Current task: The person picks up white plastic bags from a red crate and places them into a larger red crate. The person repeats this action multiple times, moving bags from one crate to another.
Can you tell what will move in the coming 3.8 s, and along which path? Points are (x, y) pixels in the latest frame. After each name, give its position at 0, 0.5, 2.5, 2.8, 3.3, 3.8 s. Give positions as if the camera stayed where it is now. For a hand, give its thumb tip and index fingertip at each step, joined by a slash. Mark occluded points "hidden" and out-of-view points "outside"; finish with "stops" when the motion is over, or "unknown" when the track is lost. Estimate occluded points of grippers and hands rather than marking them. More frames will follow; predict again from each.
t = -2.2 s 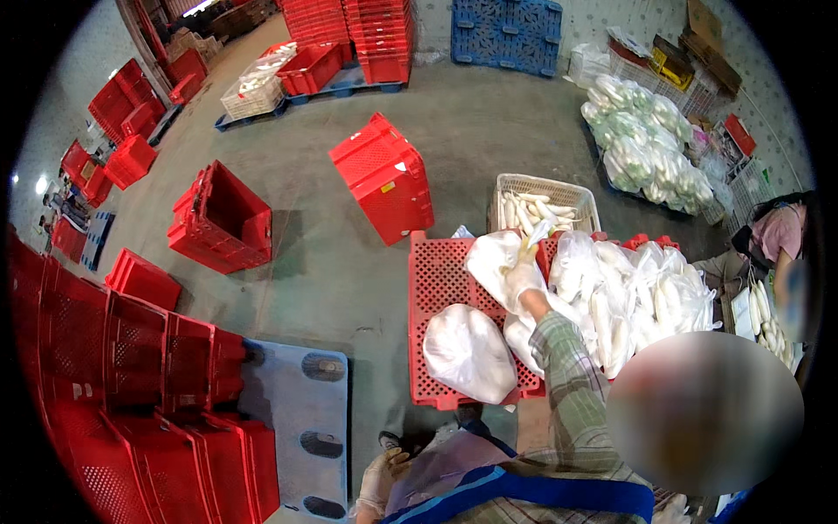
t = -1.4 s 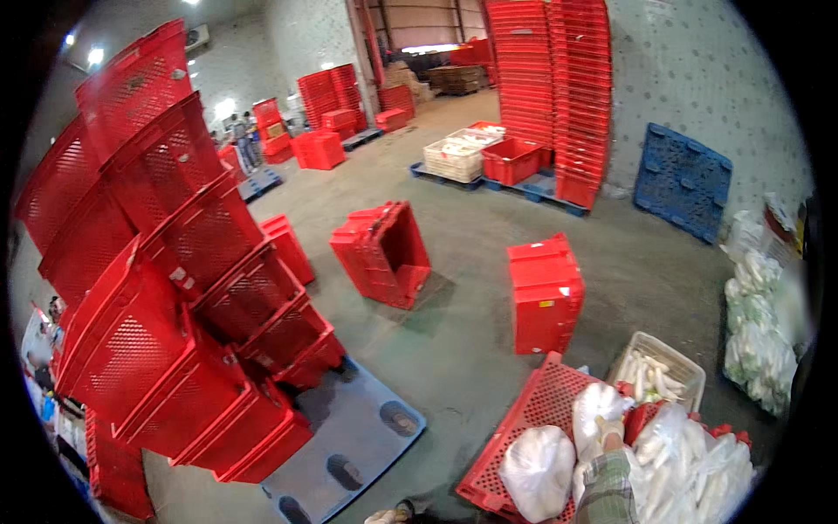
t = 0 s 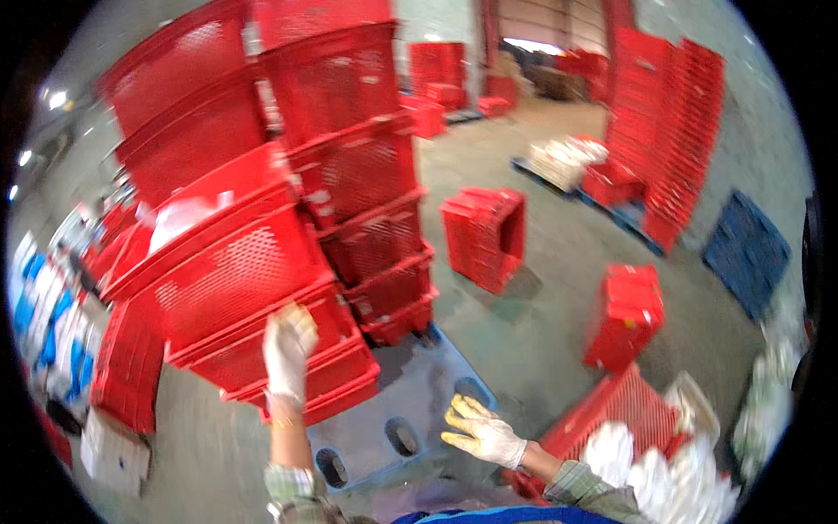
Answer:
white plastic bag of radishes: (651, 478) (668, 467) hidden hidden hidden hidden
white plastic bag of radishes: (608, 452) (608, 452) (613, 452) (599, 452) (558, 472) (151, 214)
left hand: (270, 316)/(293, 308) (511, 458)/(516, 462) (451, 478)/(458, 484) (501, 474)/(502, 477) (530, 479)/(550, 485) (141, 263)/(169, 239)
right hand: (448, 439)/(452, 411) (620, 479)/(640, 466) (576, 468)/(607, 445) (590, 462)/(595, 464) (543, 457)/(540, 458) (350, 450)/(332, 384)

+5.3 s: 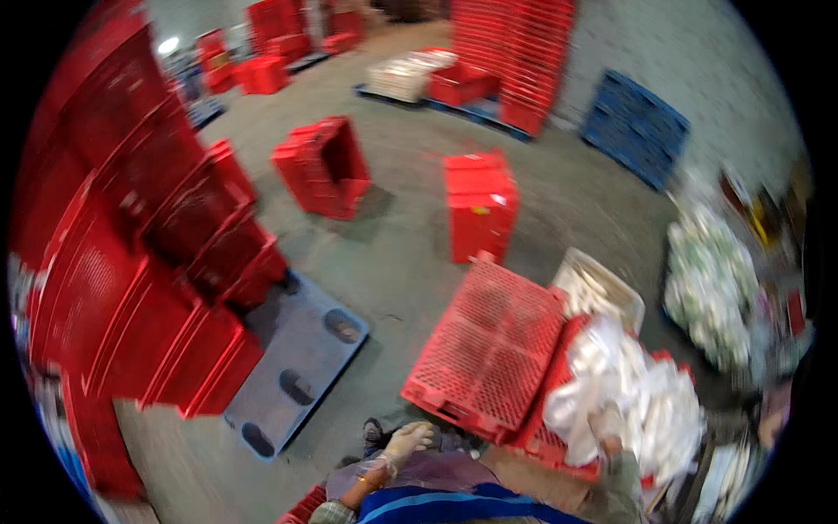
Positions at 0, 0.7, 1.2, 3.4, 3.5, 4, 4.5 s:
white plastic bag of radishes: (585, 409) (94, 236) (55, 240) hidden hidden hidden hidden
white plastic bag of radishes: hidden hidden (576, 409) (576, 409) (576, 409) (586, 399) (556, 418)
left hand: (426, 426)/(431, 424) (100, 242)/(96, 235) (234, 353)/(246, 355) (321, 389)/(335, 389) (339, 394)/(353, 395) (428, 417)/(433, 421) (436, 420)/(440, 422)
right hand: (591, 414)/(605, 407) (84, 260)/(99, 193) (361, 359)/(368, 331) (484, 376)/(510, 351) (500, 382)/(532, 360) (575, 411)/(607, 401) (560, 411)/(557, 414)

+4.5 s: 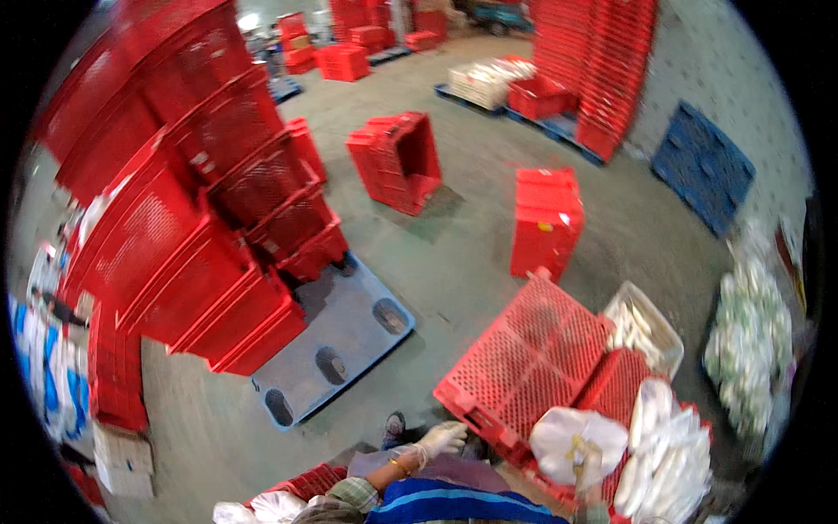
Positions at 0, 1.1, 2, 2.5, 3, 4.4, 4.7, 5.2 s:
white plastic bag of radishes: (577, 444) (122, 179) stops
white plastic bag of radishes: (651, 410) (651, 410) (645, 412) (543, 409) (189, 259) hidden hidden (92, 213)
white plastic bag of radishes: (670, 472) (670, 472) (670, 472) (670, 472) hidden (670, 469) (670, 466) (525, 412)
left hand: (462, 423)/(465, 426) (313, 339)/(330, 343) (438, 444)/(441, 450) (462, 428)/(474, 434) (186, 324)/(176, 301) (476, 429)/(476, 433) (445, 438)/(448, 440) (325, 431)/(338, 431)
right hand: (581, 440)/(578, 442) (419, 380)/(425, 367) (645, 422)/(655, 422) (557, 415)/(558, 407) (158, 318)/(164, 267) (665, 477)/(685, 480) (680, 476)/(685, 474) (569, 416)/(562, 406)

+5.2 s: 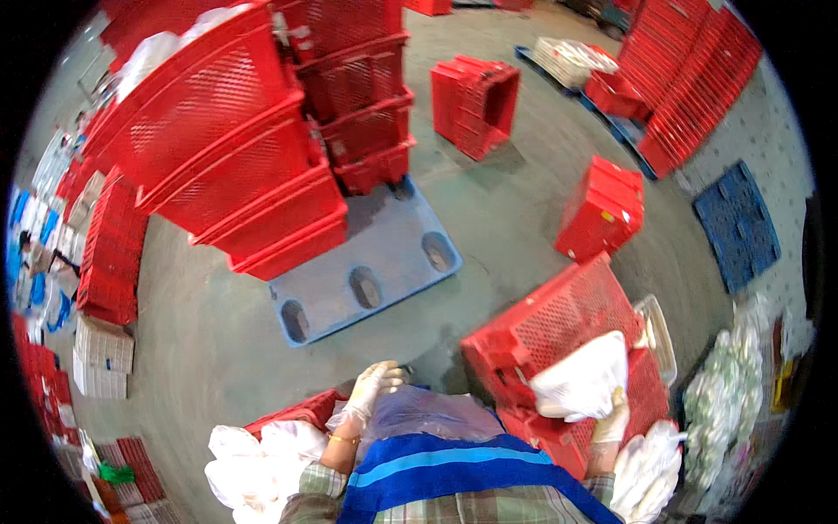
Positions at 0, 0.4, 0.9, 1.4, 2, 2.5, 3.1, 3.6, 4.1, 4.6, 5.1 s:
white plastic bag of radishes: hidden hidden hidden hidden hidden (179, 37) (179, 37) (207, 14) (186, 36) stops
white plastic bag of radishes: (213, 22) (213, 22) (213, 22) (213, 22) (213, 22) (193, 44) (199, 43) (207, 41) (191, 49) (212, 62) (206, 44)
white plastic bag of radishes: (147, 62) (147, 62) (147, 62) (147, 62) (147, 73) (134, 83) (140, 99) (144, 92) (140, 101) (140, 103) (134, 105)
white plastic bag of radishes: (580, 377) (380, 265) (246, 20) (158, 10) (183, 79) (178, 56) (177, 62) (166, 49) stops
left hand: (383, 363)/(393, 363) (239, 329)/(251, 324) (120, 153)/(119, 142) (91, 96)/(96, 90) (141, 95)/(154, 69) (109, 104)/(121, 92) (135, 119)/(149, 87) (133, 116)/(146, 94) (131, 120)/(144, 98) (130, 120)/(143, 98) (128, 94)/(129, 99)
right hand: (618, 389)/(611, 379) (429, 247)/(424, 245) outside outside (201, 82)/(188, 83) (174, 54)/(177, 50) (173, 93)/(169, 82) (187, 49)/(190, 34) (192, 59)/(188, 47) (207, 50)/(230, 48) (170, 78)/(164, 74)

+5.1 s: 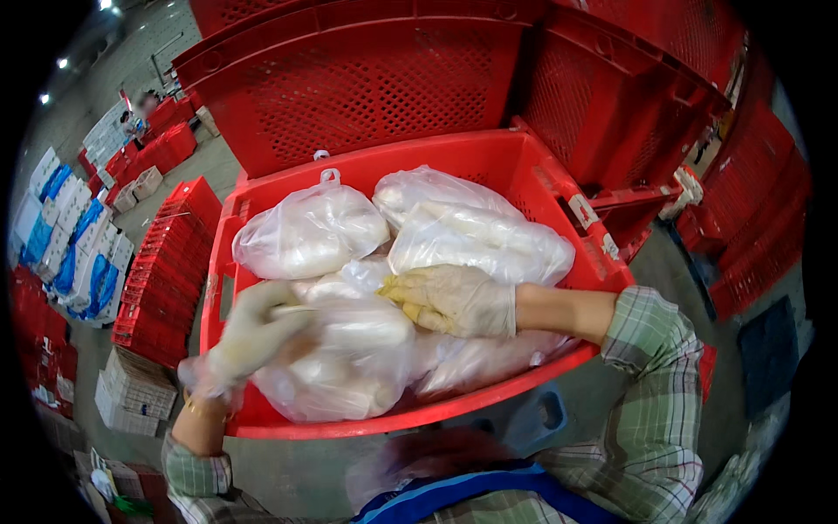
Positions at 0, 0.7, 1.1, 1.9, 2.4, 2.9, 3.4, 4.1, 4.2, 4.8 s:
white plastic bag of radishes: (312, 232) (312, 232) (312, 232) (312, 232) (312, 232) (312, 232) (312, 232) (312, 232) (339, 215) (319, 228)
white plastic bag of radishes: (479, 246) (479, 246) (479, 246) (479, 246) (479, 246) (479, 246) (534, 290) (527, 274) stops
white plastic bag of radishes: (335, 356) (283, 378) (284, 378) (295, 364) (328, 373) stops
white plastic bag of radishes: (482, 358) (482, 358) (482, 358) (458, 252) (405, 306) (430, 331) (414, 308) (420, 303) stops
left hand: (304, 316)/(299, 313) (195, 360)/(196, 370) (195, 361)/(197, 371) (224, 336)/(230, 339) (320, 276)/(308, 254) (409, 337)/(389, 248) (412, 312)/(385, 229) (362, 274)/(351, 225) (330, 234)/(316, 190) (298, 289)/(275, 273)
right hand: (414, 312)/(389, 285) (340, 330)/(320, 292) (341, 342)/(328, 301) (483, 45)/(445, 24) (360, 208)/(364, 182) (387, 267)/(379, 216) (477, 251)/(492, 226) (442, 213)/(452, 190) (438, 216)/(450, 191) (460, 205)/(459, 172)

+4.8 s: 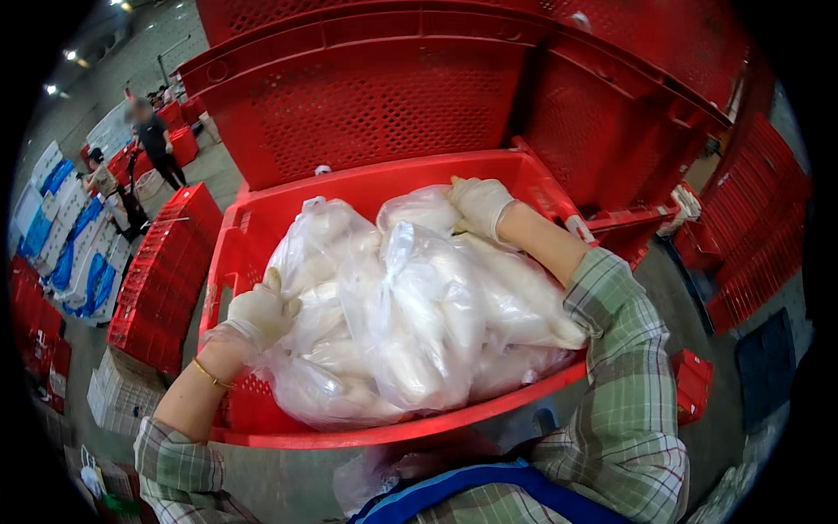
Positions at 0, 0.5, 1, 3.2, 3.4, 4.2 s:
white plastic bag of radishes: (426, 212) (450, 207) (450, 207) hidden hidden hidden
white plastic bag of radishes: (521, 295) (497, 279) (460, 243) hidden hidden hidden
left hand: (296, 305)/(274, 288) (301, 309)/(293, 251) (298, 297)/(287, 255) unknown
right hand: (457, 227)/(457, 194) (503, 344)/(489, 268) (481, 273)/(450, 230) (610, 519)/(603, 515) (617, 506)/(618, 497) (656, 413)/(651, 412)

